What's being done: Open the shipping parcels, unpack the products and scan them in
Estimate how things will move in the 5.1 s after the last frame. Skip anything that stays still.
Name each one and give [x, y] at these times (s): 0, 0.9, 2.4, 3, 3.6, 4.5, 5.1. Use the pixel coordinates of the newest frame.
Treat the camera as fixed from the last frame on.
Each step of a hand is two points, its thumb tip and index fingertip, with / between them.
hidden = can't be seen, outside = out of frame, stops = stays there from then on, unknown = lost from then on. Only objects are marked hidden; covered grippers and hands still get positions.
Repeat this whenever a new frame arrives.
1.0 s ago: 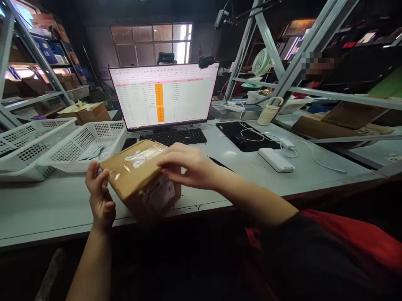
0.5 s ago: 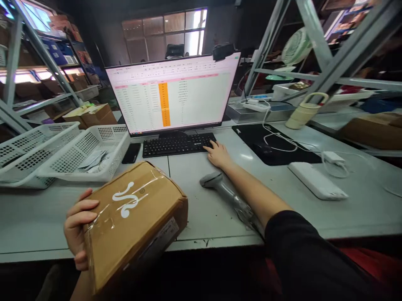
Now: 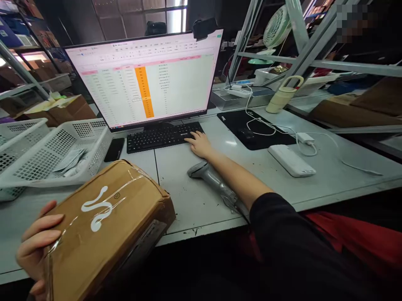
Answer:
brown cardboard shipping box: [110, 232] [117, 227] [116, 234] [83, 238] [102, 214] [106, 216] [108, 209]
gray handheld barcode scanner: [214, 182] [214, 182] [214, 182] [209, 178] [202, 177] [192, 177] [196, 183]
left hand: [38, 279]/[51, 244] outside/[63, 239] outside/[73, 252] outside/[16, 210] [42, 236]/[42, 209] [70, 239]/[62, 212] [82, 254]/[71, 223]
right hand: [191, 144]/[185, 138] [187, 141]/[182, 136] [199, 149]/[193, 144] [202, 186]/[204, 161] unknown

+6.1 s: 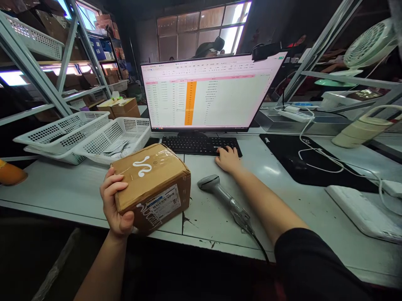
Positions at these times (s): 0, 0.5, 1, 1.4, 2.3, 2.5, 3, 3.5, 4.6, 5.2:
brown cardboard shipping box: [153, 187] [146, 186] [129, 189] [142, 193] [141, 198] [142, 197] [142, 199] [142, 204] [155, 196] [156, 198]
slim black craft knife: hidden [259, 190] [211, 193] [198, 194] [171, 224] [168, 230] [182, 205] [179, 258] [179, 238] [201, 217]
left hand: [133, 211]/[127, 187] [113, 204]/[118, 180] [67, 193]/[90, 176] [111, 195]/[106, 185] [147, 217]/[148, 201] [146, 217]/[147, 203] [141, 217]/[146, 207] unknown
right hand: [217, 155]/[217, 151] [258, 194]/[258, 183] [207, 184]/[203, 171] [185, 187]/[183, 173] [184, 216]/[172, 210] [177, 221]/[164, 215] [191, 202]/[180, 196] [186, 230]/[177, 241] [184, 232]/[171, 225] [205, 217]/[194, 208]

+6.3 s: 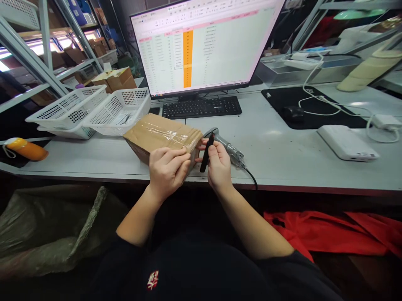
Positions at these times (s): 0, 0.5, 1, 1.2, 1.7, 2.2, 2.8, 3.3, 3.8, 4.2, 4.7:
brown cardboard shipping box: [163, 142] [162, 144] [151, 136] [147, 135] [147, 137] [146, 136] [150, 138] [157, 143] [159, 153] [160, 151] [158, 148]
slim black craft knife: [207, 154] [194, 120] [176, 132] [173, 133] [185, 130] [172, 130] [180, 129] [276, 137] [271, 142] stops
left hand: [186, 160]/[188, 156] [142, 151]/[136, 142] [151, 152]/[154, 142] [150, 150]/[153, 142] [149, 151]/[153, 142] [151, 150]/[153, 144] [150, 152]/[152, 143] [148, 148]/[149, 133] unknown
right hand: [209, 143]/[202, 141] [190, 119]/[188, 123] [152, 137]/[149, 137] [150, 135]/[150, 138] [160, 133]/[161, 136] [149, 134]/[153, 141] [178, 124]/[180, 131] [261, 130]/[257, 131] [166, 153]/[163, 139] [164, 153]/[165, 142] [167, 149]/[162, 139]

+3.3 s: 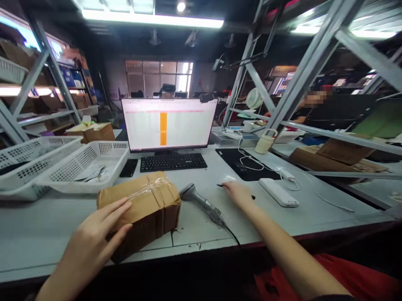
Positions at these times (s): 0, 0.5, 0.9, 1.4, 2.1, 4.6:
brown cardboard shipping box: [141, 212] [141, 222] [140, 217] [139, 213] [136, 209] [164, 209]
right hand: [225, 186]/[222, 185] [150, 224]/[146, 204] [147, 222]/[147, 207] [151, 218]/[145, 204] [149, 213]/[145, 202] [176, 166]/[171, 166]

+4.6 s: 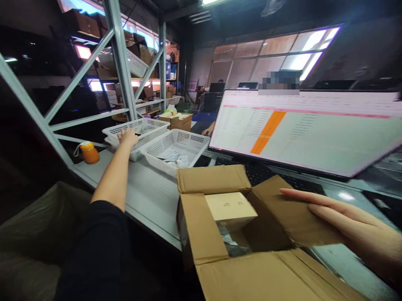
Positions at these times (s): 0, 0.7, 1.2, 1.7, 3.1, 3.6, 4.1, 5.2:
brown cardboard shipping box: [242, 238] [224, 237] [214, 218] hidden [143, 208] [172, 227] [197, 243] [91, 172]
small cream product box: [230, 211] [230, 211] [211, 218] [256, 166] [212, 193] hidden hidden [209, 191]
bunch of white sachets and samples: [231, 242] [231, 242] [231, 242] [231, 242] [231, 242] [231, 242] [163, 244] [250, 247]
left hand: [136, 137]/[135, 130] [190, 252]/[188, 237] [183, 277]/[147, 219] unknown
right hand: [298, 200]/[278, 194] [283, 217]/[259, 202] [235, 229]/[214, 197] [304, 183]/[270, 138] [221, 207]/[210, 197] [180, 244]/[174, 214] [175, 256]/[169, 223] unknown

